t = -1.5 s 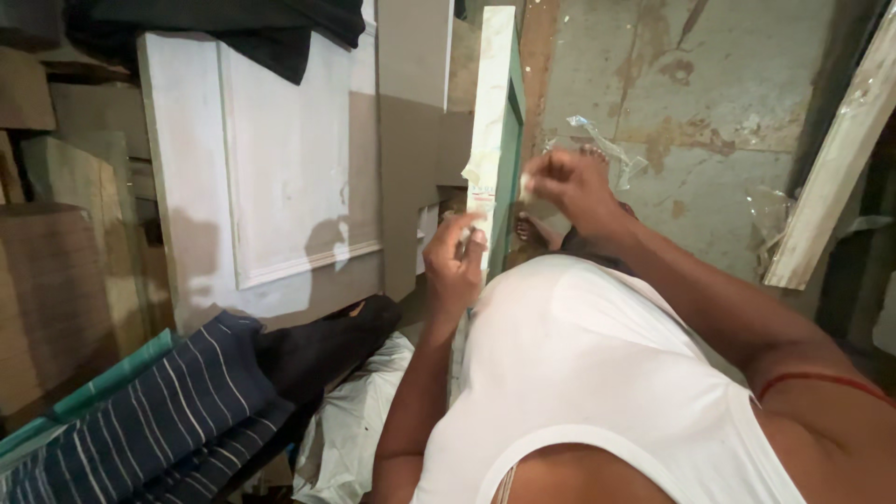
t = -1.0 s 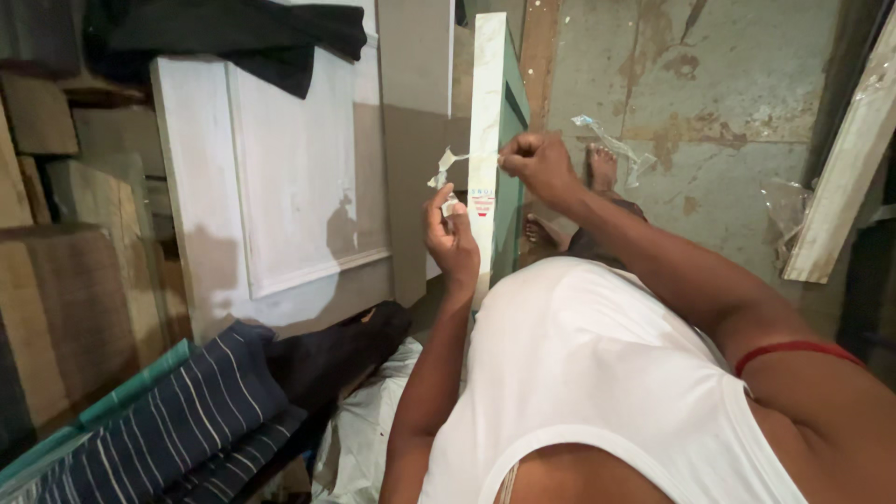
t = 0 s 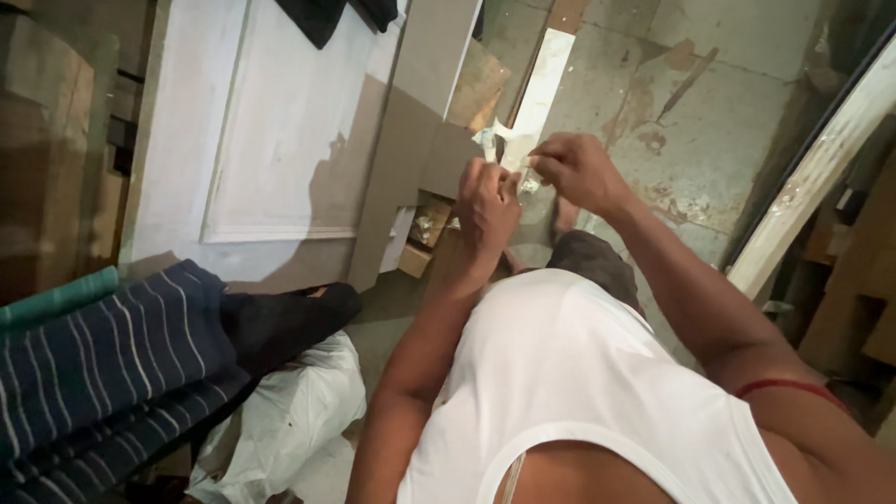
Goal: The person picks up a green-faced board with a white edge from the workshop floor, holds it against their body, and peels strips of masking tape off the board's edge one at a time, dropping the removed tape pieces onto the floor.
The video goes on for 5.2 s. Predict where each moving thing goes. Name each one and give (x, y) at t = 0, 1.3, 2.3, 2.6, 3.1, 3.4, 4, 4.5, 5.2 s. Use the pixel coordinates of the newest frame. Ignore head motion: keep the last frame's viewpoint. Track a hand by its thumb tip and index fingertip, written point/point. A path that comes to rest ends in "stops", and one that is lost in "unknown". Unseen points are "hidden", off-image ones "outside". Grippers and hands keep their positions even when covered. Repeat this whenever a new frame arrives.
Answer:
green board with white edge: (501, 210) (506, 228) (479, 259) (463, 260) (455, 252) (465, 234) (458, 257) (456, 271) (464, 232)
crumpled piece of masking tape: (501, 143) (515, 150) (568, 171) (571, 183) (521, 154) (503, 177) (545, 180) (528, 198) (507, 221)
long printed tape strip: hidden (523, 205) (560, 217) (544, 213) (514, 206) (498, 227) (460, 275) (433, 320) outside
left hand: (513, 175)/(504, 173) (509, 172)/(505, 177) (533, 188)/(532, 194) (516, 183)/(516, 187) (509, 192)/(507, 171) (490, 207)/(489, 203) (450, 285)/(450, 286) (419, 350)/(419, 347) outside
right hand: (535, 163)/(534, 162) (556, 120)/(542, 115) (551, 145)/(551, 145) (517, 115)/(513, 111) (535, 161)/(525, 139) (524, 193)/(502, 179) (555, 204)/(550, 198) (450, 193)/(440, 188) (438, 184)/(438, 185)

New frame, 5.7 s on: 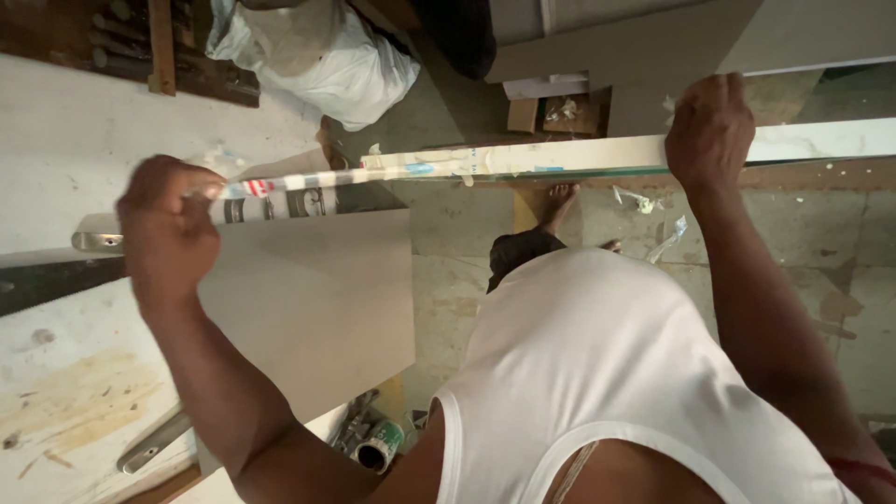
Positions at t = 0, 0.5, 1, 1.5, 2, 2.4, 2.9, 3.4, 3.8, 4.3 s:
green board with white edge: (630, 155) (629, 152) (628, 152) (618, 152) (612, 161) (595, 174) (551, 169) (561, 171) (564, 170) (569, 170)
long printed tape strip: (301, 182) (493, 134) (680, 87) (675, 98) (667, 98) (658, 157) (687, 173) (721, 170) stops
right hand: (693, 106)/(696, 100) (687, 98)/(685, 99) (677, 90)/(694, 68) (673, 91)/(672, 82) (657, 124)/(660, 110) (677, 159)/(676, 161) (777, 164)/(774, 159) (760, 184)/(754, 174) (749, 185)/(746, 181) (750, 179)/(744, 178)

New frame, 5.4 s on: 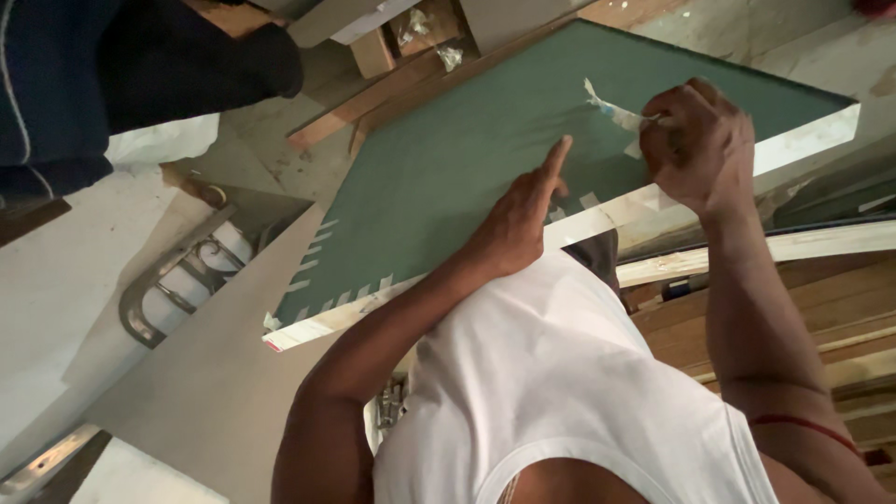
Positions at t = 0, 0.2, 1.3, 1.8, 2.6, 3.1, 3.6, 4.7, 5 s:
left hand: (534, 217)/(567, 143) (539, 211)/(568, 137) (559, 198)/(574, 193) (553, 200)/(576, 196) (553, 202)/(578, 194) (556, 203)/(577, 196) (559, 208)/(577, 207) (576, 191)/(573, 192) (558, 176)/(558, 181)

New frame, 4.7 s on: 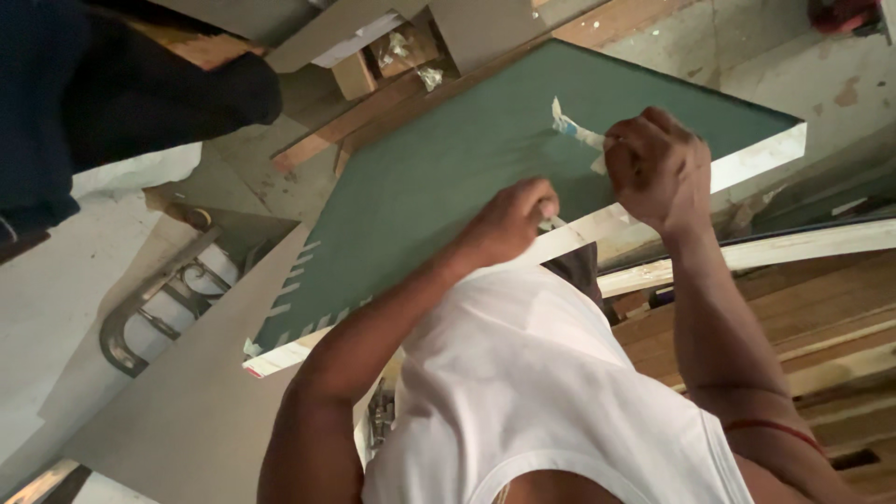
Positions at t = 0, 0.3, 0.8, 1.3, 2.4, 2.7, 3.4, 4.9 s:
green board with white edge: (459, 193) (456, 193) (455, 219) (487, 219) (491, 284) (440, 309) (433, 313) (431, 259)
long printed tape strip: (585, 136) (584, 124) (524, 145) hidden hidden hidden hidden hidden
wad of masking tape with blue marks: hidden hidden hidden hidden (561, 262) (511, 273) (490, 271) (448, 215)
left hand: (549, 204)/(548, 204) (532, 190)/(532, 195) (496, 158)/(497, 144) (489, 140)/(461, 88) (517, 212)/(524, 187) (480, 261)/(467, 251) (479, 272)/(500, 225) (457, 223)/(467, 191)
right hand: (621, 142)/(615, 145) (612, 136)/(611, 131) (557, 144)/(572, 154) (488, 158)/(490, 135) (593, 279)/(596, 272) (534, 283)/(547, 264) (507, 255)/(506, 258) (492, 192)/(493, 197)

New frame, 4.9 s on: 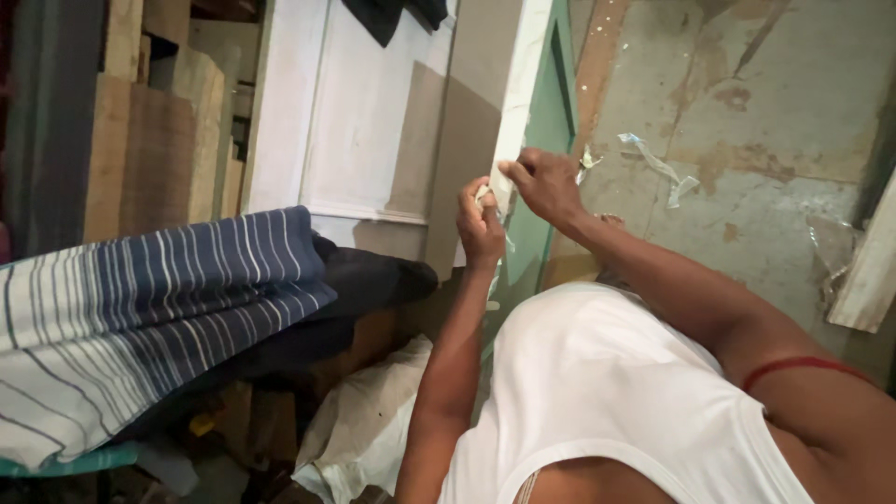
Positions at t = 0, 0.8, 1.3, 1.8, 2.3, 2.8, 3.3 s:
green board with white edge: (518, 238) (527, 236) (520, 219) (525, 223) (546, 208) (549, 198) (562, 189)
wad of masking tape with blue marks: (484, 196) (474, 187) (481, 202) (472, 211) (479, 203) (471, 211) (481, 184)
left hand: (489, 192)/(482, 177) (480, 188)/(474, 171) (457, 182)/(460, 170) (449, 174)/(462, 175) (470, 180)/(470, 173) (457, 185)/(455, 177) (498, 184)/(479, 150)
right hand: (503, 168)/(515, 174) (480, 187)/(487, 195) (537, 155)/(537, 165) (497, 127)/(533, 100) (545, 102)/(550, 97) (537, 101)/(546, 75) (482, 184)/(478, 157)

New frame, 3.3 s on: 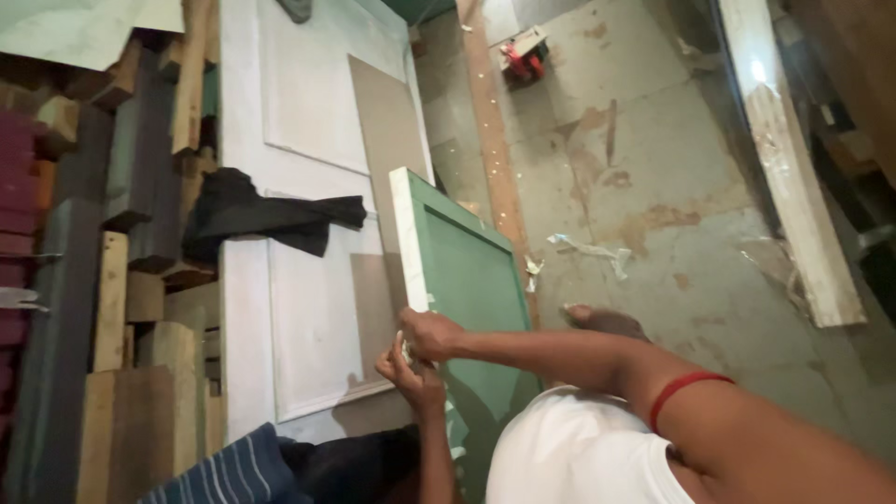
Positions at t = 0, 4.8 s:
green board with white edge: (473, 329) (467, 299)
wad of masking tape with blue marks: (407, 350) (368, 370)
left hand: (419, 346)/(394, 327) (352, 336)/(344, 356)
right hand: (409, 349)/(401, 328) (667, 191)/(632, 176)

